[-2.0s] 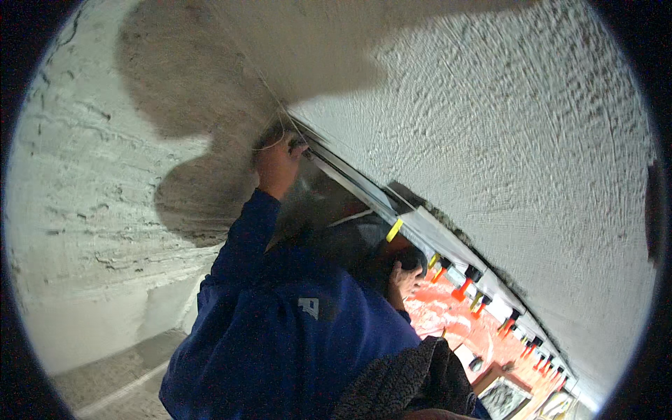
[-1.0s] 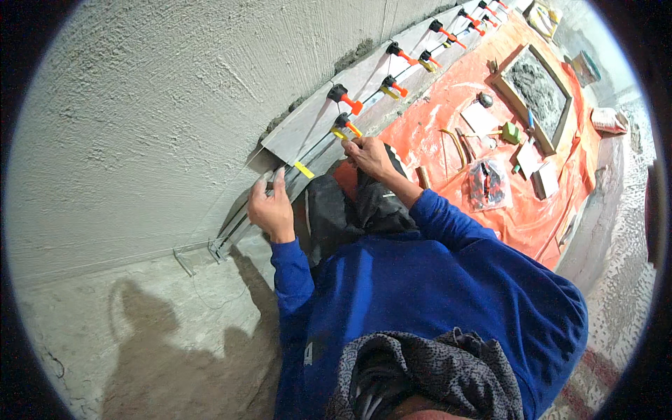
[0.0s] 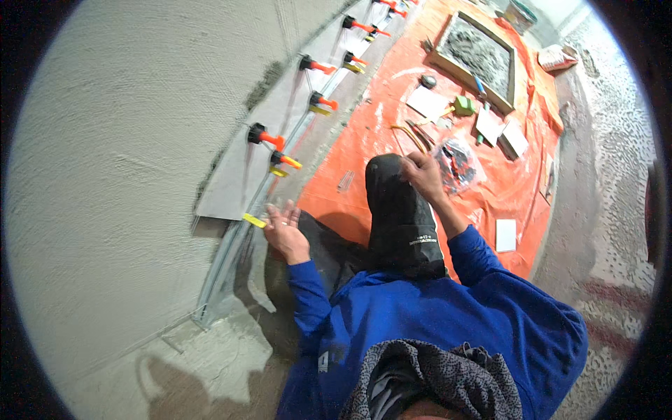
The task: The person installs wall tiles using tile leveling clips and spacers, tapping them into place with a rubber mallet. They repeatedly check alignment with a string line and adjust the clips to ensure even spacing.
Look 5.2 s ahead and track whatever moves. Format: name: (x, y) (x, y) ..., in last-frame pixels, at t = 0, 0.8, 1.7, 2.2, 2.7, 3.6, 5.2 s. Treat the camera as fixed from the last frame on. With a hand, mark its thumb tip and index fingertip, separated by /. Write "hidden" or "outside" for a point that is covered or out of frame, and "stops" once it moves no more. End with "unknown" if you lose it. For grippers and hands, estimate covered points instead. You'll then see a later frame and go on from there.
rubber mallet with wooden handle: (394, 195) (401, 205) (445, 182) (450, 192) (422, 189) (384, 198) (370, 202)
left hand: (268, 206)/(269, 207) (320, 221)/(314, 211) (247, 197)/(252, 190) (251, 190)/(250, 198) (248, 194)/(247, 192) (249, 192)/(254, 190) (250, 194)/(253, 193)
right hand: (402, 161)/(402, 169) (420, 239)/(420, 229) (464, 196)/(440, 193) (440, 271)/(444, 212) (435, 263)/(435, 222) (417, 274)/(424, 236) (407, 274)/(407, 232)

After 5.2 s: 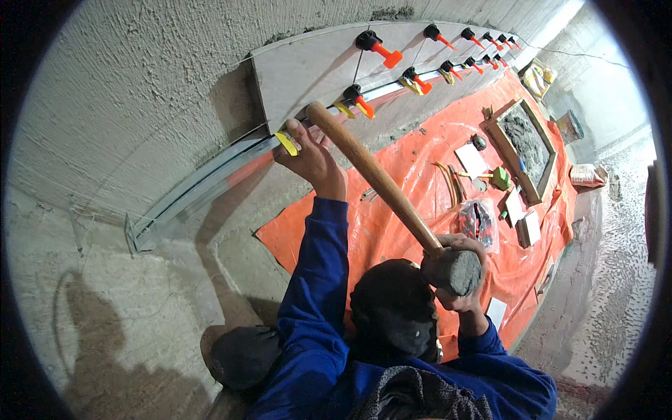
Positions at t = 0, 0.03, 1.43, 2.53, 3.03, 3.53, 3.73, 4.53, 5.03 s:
rubber mallet with wooden handle: (404, 210) (404, 210) (408, 196) (405, 195) (454, 225) (426, 239) (422, 220) (414, 206) (397, 210)
left hand: (290, 123)/(289, 130) (291, 123)/(288, 133) (298, 115)/(293, 126) (314, 121)/(286, 127) (335, 158)/(313, 154) (328, 214)/(321, 219) (339, 232)/(330, 231) (339, 235)/(330, 223) (339, 231)/(333, 228)
right hand: (436, 297)/(454, 245) (436, 298)/(455, 245) (436, 277)/(459, 229) (441, 276)/(458, 227) (483, 271)/(489, 264) (465, 253)/(467, 242) (455, 229)/(463, 204) (437, 212)/(439, 179) (409, 214)/(420, 183)

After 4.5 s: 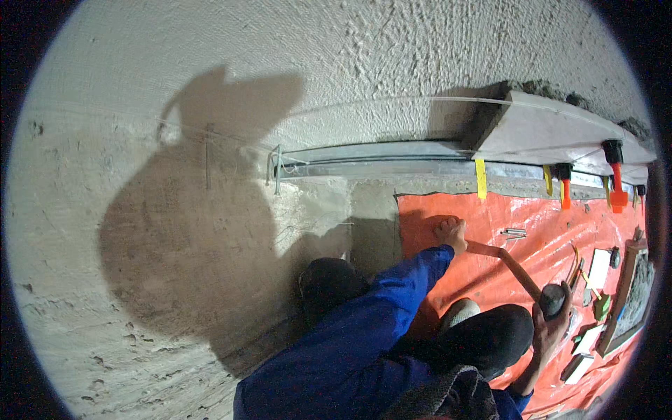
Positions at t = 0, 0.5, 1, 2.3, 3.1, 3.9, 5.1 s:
rubber mallet with wooden handle: (530, 286) (515, 282) (519, 289) (512, 313) (526, 315) (525, 305) (526, 314)
left hand: (461, 243)/(461, 227) (464, 240)/(461, 233) (470, 244)/(469, 239) (506, 156)/(473, 137) (500, 145)/(479, 140) (495, 139)/(490, 158) (460, 155)/(432, 145)
right hand: (538, 308)/(563, 283) (520, 294)/(548, 277) (519, 305)/(549, 288) (501, 335)/(527, 328) (495, 375)/(535, 384) (488, 360)/(533, 368) (490, 359)/(537, 368)

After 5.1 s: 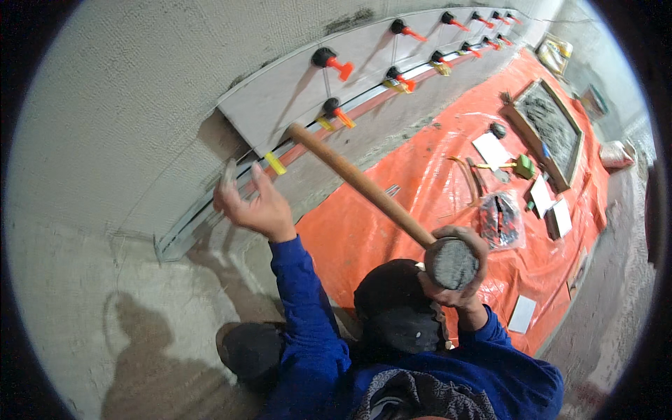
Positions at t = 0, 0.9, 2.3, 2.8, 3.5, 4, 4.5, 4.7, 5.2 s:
rubber mallet with wooden handle: (397, 212) (394, 219) (387, 203) (389, 205) (379, 204) (398, 210) (384, 206) stops
left hand: (257, 163)/(235, 171) (261, 150)/(228, 139) (256, 156)/(228, 135) (256, 151)/(231, 139) (254, 150)/(230, 142) (256, 157)/(231, 154) (257, 154)/(249, 163) stops
right hand: (419, 272)/(459, 232) (426, 282)/(457, 238) (417, 267)/(454, 228) (423, 273)/(468, 236) (428, 263)/(458, 235) (435, 281)/(474, 238) (424, 274)/(464, 234) stops

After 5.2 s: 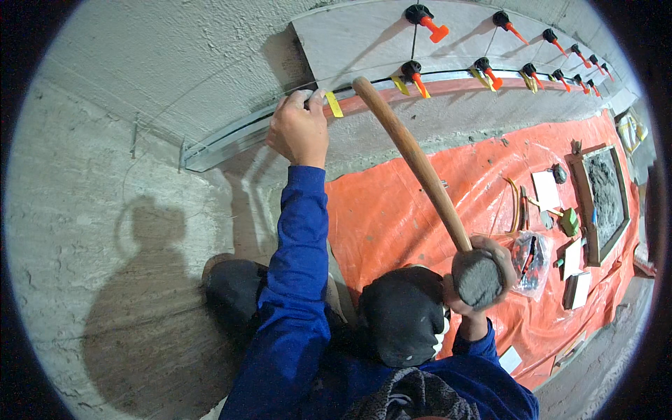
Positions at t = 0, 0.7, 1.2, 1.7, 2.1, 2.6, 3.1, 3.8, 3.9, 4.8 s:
rubber mallet with wooden handle: (433, 188) (442, 181) (440, 176) stops
left hand: (320, 92)/(307, 98) (326, 93)/(318, 97) (329, 92)/(321, 94) (334, 93)/(327, 96) stops
right hand: (442, 275)/(497, 252) (436, 295)/(469, 275) (437, 310)/(461, 293) (452, 269)/(481, 246) (451, 268)/(484, 243) (441, 295)/(477, 270) (436, 309)/(477, 285) (452, 278)/(500, 252) (453, 277)/(502, 250) (454, 270)/(505, 245)

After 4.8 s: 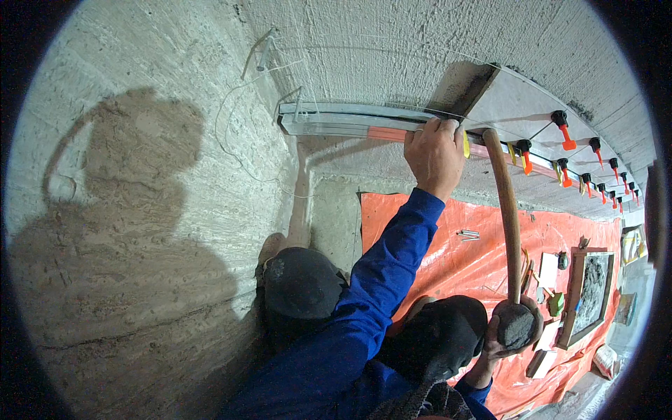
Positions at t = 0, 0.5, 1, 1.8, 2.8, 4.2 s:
rubber mallet with wooden handle: (512, 237) (512, 237) (513, 238) (509, 274) (532, 291) (537, 268)
right hand: (494, 316)/(534, 307) (495, 314)/(537, 307) (494, 315)/(535, 307) (486, 341)/(533, 338) (510, 344)/(545, 340) (515, 320)/(550, 316)

